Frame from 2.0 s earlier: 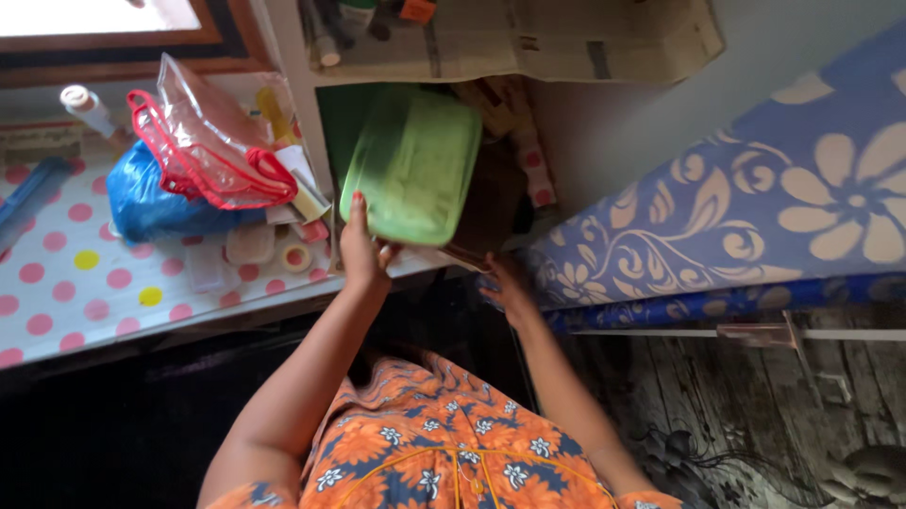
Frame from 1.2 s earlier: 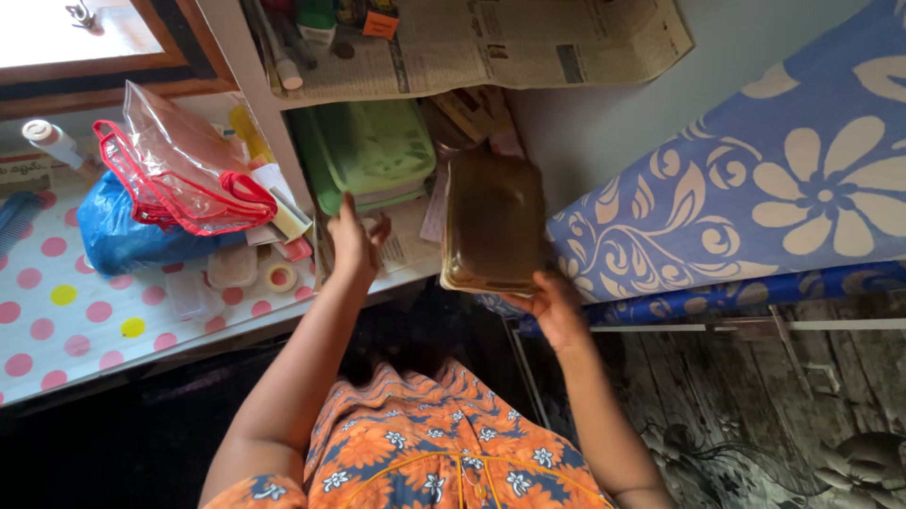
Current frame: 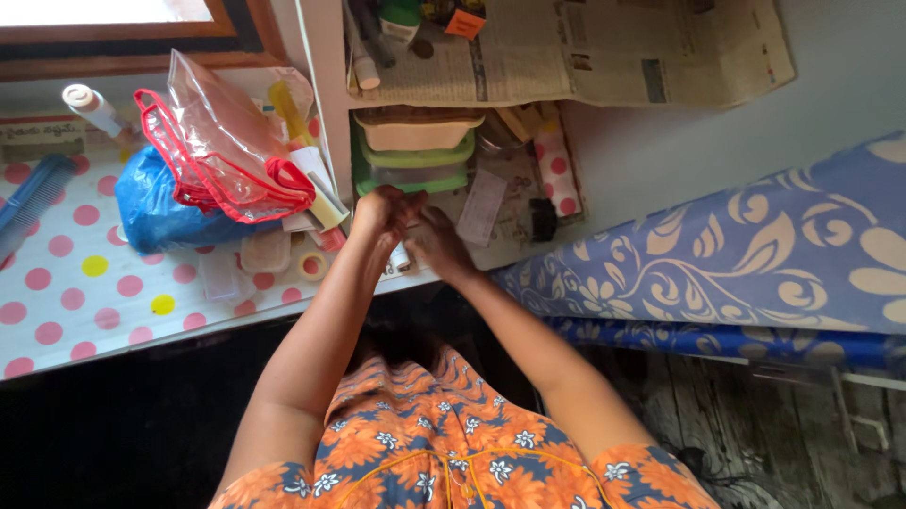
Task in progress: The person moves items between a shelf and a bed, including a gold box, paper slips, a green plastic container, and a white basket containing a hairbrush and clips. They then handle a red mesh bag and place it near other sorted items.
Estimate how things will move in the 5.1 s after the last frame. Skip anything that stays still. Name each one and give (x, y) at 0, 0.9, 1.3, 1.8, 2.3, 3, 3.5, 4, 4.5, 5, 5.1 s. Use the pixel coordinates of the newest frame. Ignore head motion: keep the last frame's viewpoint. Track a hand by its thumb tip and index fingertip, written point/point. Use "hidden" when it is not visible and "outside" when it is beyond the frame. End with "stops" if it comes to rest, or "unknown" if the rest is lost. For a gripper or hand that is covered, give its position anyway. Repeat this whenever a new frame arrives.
small gold box: (518, 122) (518, 122) (518, 122) (518, 122) (518, 122) (518, 122) (518, 122) (500, 127) (496, 130) (500, 126) (491, 128)
left hand: (394, 192)/(397, 193) (396, 202)/(399, 203) (378, 252)/(370, 237) (382, 287)/(376, 267) (389, 329)/(397, 294) (356, 295)/(357, 272) (394, 301)/(391, 290) (423, 289)/(421, 285) (418, 292)/(415, 288) stops
right hand: (412, 242)/(414, 216) (365, 258)/(375, 228) (434, 247)/(429, 242) (393, 284)/(397, 246) (379, 287)/(342, 298) (365, 312)/(348, 299) (482, 215)/(482, 205) (491, 135)/(509, 105) (507, 129)/(537, 118) (483, 140)/(516, 109) (483, 145)/(518, 112)

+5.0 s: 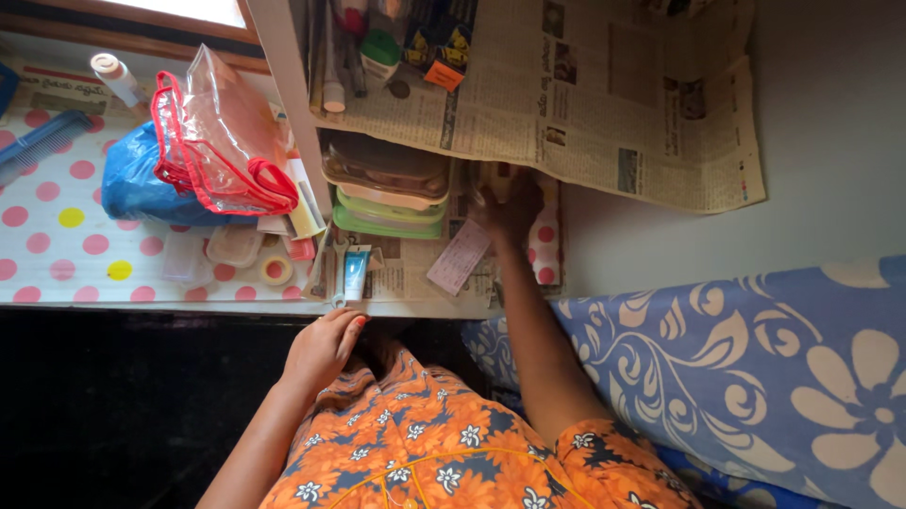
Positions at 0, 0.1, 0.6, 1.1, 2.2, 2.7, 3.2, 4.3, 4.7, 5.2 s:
clear pouch with red trim: (221, 143) (221, 143) (221, 143) (221, 143) (217, 132) (184, 162) (120, 326) outside outside outside
left hand: (360, 321)/(361, 316) (360, 320)/(361, 315) (358, 320)/(359, 317) (306, 319)/(311, 315) (147, 201)/(134, 172) (143, 232)/(154, 219) (136, 390)/(152, 378) outside outside outside
right hand: (479, 190)/(518, 168) (480, 195)/(520, 173) (511, 199)/(525, 194) (346, 290)/(347, 264) (219, 186)/(234, 160) (145, 294)/(123, 229) (180, 384)/(131, 359) outside outside outside

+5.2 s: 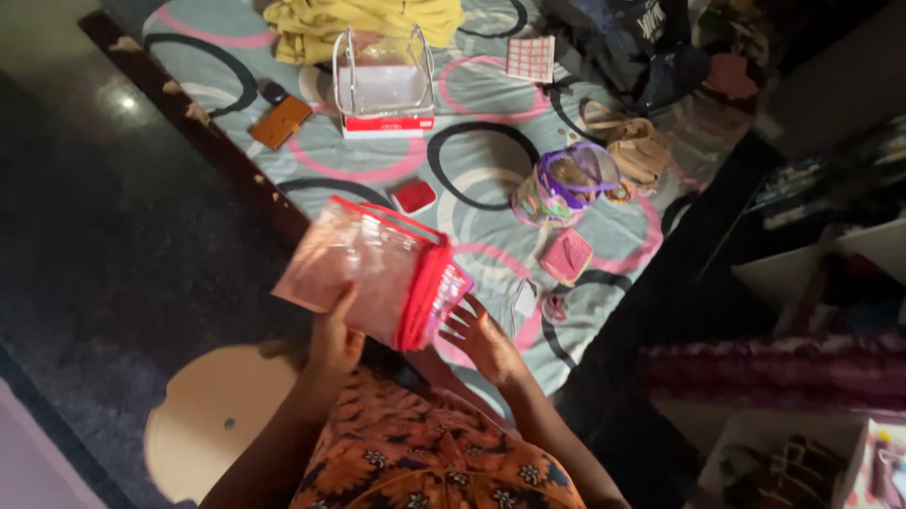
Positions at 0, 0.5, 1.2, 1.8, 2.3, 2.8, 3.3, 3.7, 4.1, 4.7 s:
clear pouch with red trim: (375, 274) (418, 202) (456, 196) (403, 97) (394, 90) (389, 60) (382, 19) (386, 28) (336, 112) (276, 9)
clear zip bag with silver trim: (384, 76) (384, 76) (386, 75) (389, 34) (382, 36) (389, 69) (379, 38) (377, 61) (327, 138) (273, 34)
left hand: (350, 296)/(352, 285) (390, 201)/(399, 191) (379, 101)/(380, 96) (376, 27)/(381, 24) (359, 52)/(364, 48) (367, 73)/(378, 54) (362, 28)/(372, 25) (336, 50)/(346, 39) (311, 98)/(311, 103) (251, 11)/(257, 4)
right hand: (485, 315)/(460, 295) (447, 245)/(443, 242) (462, 221)/(468, 223) (408, 112)/(413, 117) (400, 121)/(394, 123) (406, 124)/(415, 124) (387, 55)/(393, 51) (372, 45)/(385, 43) (363, 181)/(363, 183) (383, 140)/(397, 156)

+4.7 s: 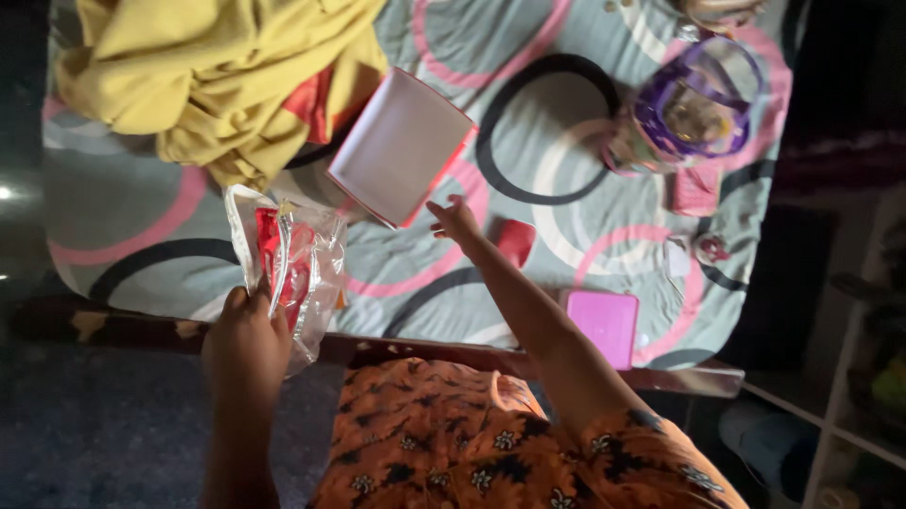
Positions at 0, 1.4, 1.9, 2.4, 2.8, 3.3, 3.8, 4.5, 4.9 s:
clear pouch with red trim: (286, 269) (225, 252) (231, 250) (207, 249) (165, 275) (247, 244) (338, 245) (411, 253) (412, 267)
clear zip bag with silver trim: (290, 273) (227, 254) (237, 252) (204, 249) (164, 270) (245, 242) (336, 246) (411, 248) (410, 264)
red and white cardboard box: (402, 147) (402, 147) (517, 134) (531, 147) stops
phone in tan flip case: (337, 294) (337, 294) (337, 294) (337, 294) (311, 257) (339, 243) (453, 209) (501, 221) (501, 221)
left hand: (278, 311)/(266, 288) (213, 280)/(203, 266) (224, 282)/(209, 267) (202, 285)/(185, 270) (172, 308)/(159, 298) (236, 299)/(226, 289) (324, 290)/(317, 277) (447, 294)/(436, 265) (442, 329)/(465, 287)
right hand: (430, 206)/(447, 200) (428, 208)/(427, 212) (513, 190)/(520, 182) (417, 254)/(404, 250) (320, 304)/(308, 298) (346, 295)/(327, 284) (432, 248)/(425, 224) (468, 292)/(456, 285) (463, 292)/(465, 283)

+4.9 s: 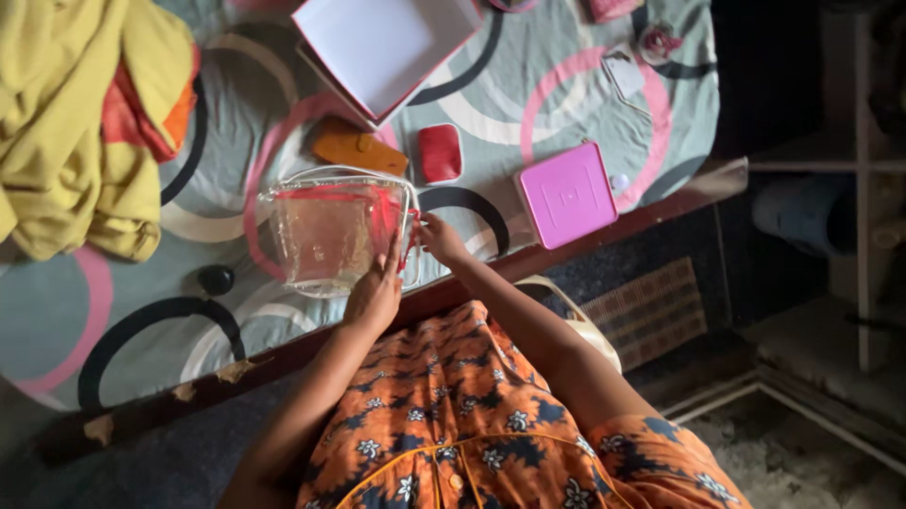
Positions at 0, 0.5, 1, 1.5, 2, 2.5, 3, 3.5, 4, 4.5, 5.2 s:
clear pouch with red trim: (341, 233) (324, 225) (393, 245) (395, 220) (387, 203) (334, 145) (304, 110) (291, 116) (275, 111) (358, 98) (494, 180)
clear zip bag with silver trim: (338, 232) (326, 221) (400, 245) (398, 217) (390, 197) (340, 132) (304, 98) (294, 105) (277, 101) (360, 80) (502, 150)
left hand: (396, 280)/(391, 230) (374, 269)/(340, 221) (323, 228)/(301, 214) (358, 267)/(363, 266) (375, 268)/(369, 248) (368, 221)/(334, 199) (356, 184)/(338, 173) (342, 190)/(318, 173) (332, 195)/(301, 181) (387, 197)/(335, 184) (473, 206)/(427, 185)
right hand: (415, 228)/(416, 217) (385, 240)/(391, 234) (452, 242)/(461, 242) (445, 182)/(439, 178) (448, 169)/(456, 141) (403, 260)/(422, 242) (402, 238)/(402, 229) (409, 240)/(403, 231) (429, 215)/(422, 205) (460, 212)/(455, 206) (463, 173)/(465, 149)

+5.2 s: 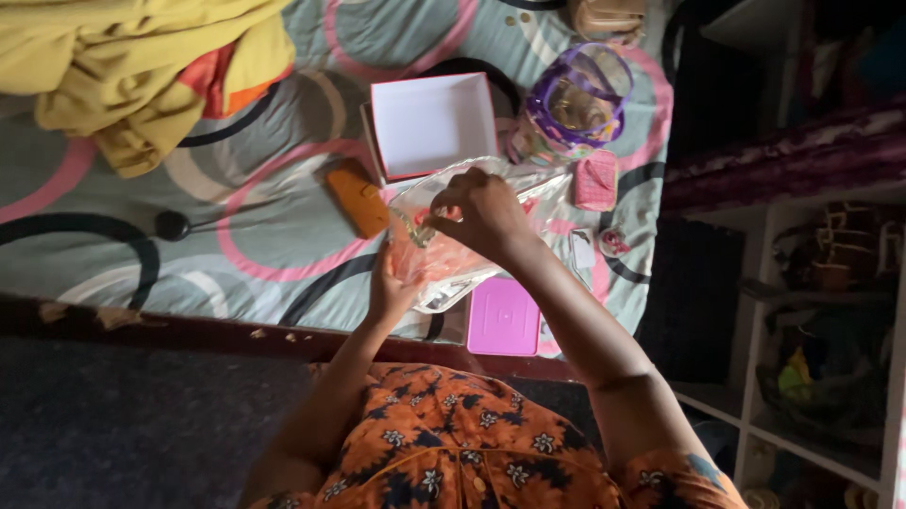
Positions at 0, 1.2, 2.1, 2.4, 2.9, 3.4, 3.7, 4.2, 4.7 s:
clear pouch with red trim: (450, 252) (462, 291) (427, 295) (407, 301) (403, 287) (400, 288) (382, 294) (358, 266) (354, 235)
clear zip bag with silver trim: (467, 233) (449, 289) (427, 295) (413, 301) (406, 287) (406, 279) (388, 285) (362, 258) (358, 226)
square pink-lidded container: (504, 317) (504, 317) (504, 317) (504, 317) (504, 317) (504, 317) (504, 317) (496, 316) (485, 319)
left hand: (425, 272)/(399, 236) (401, 301)/(369, 266) (410, 266)/(408, 246) (405, 252)/(411, 241) (368, 266)/(367, 246) (387, 252)/(392, 242) (332, 242)/(335, 239) (273, 245)/(274, 251) (258, 224)/(263, 225)
right hand: (429, 222)/(439, 208) (399, 262)/(398, 258) (441, 244)/(452, 242) (414, 244)/(425, 244) (454, 250)/(459, 253) (434, 254)/(439, 253) (490, 274)/(494, 276) (517, 326)/(528, 334) (506, 341)/(519, 350)

